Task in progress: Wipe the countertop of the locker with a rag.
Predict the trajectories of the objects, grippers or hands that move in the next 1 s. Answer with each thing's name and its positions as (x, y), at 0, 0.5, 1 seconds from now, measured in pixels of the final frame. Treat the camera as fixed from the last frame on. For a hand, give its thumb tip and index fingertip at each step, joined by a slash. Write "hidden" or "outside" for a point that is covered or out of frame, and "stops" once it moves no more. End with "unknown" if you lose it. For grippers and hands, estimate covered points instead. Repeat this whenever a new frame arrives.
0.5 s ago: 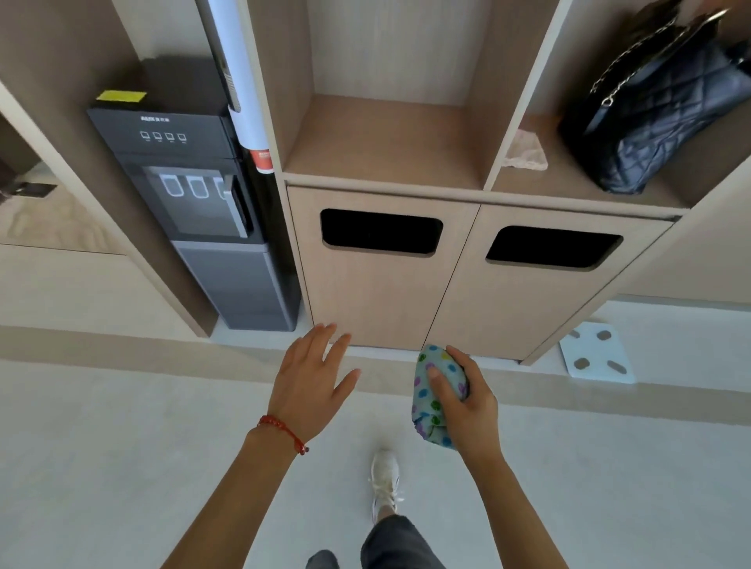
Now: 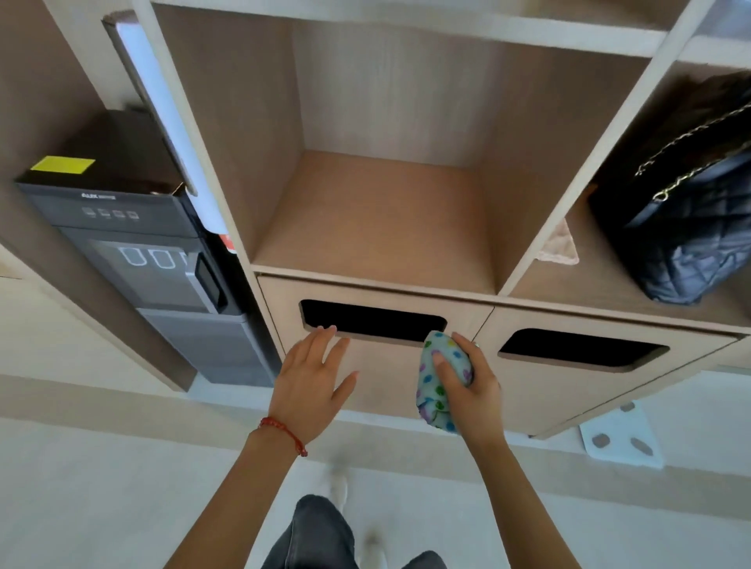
light blue polka-dot rag: (441, 381) (412, 269) (419, 259)
left hand: (357, 356)/(342, 348) (359, 265)/(352, 258) (366, 249)/(353, 261)
right hand: (441, 354)/(451, 334) (411, 249)/(421, 237) (415, 243)/(429, 232)

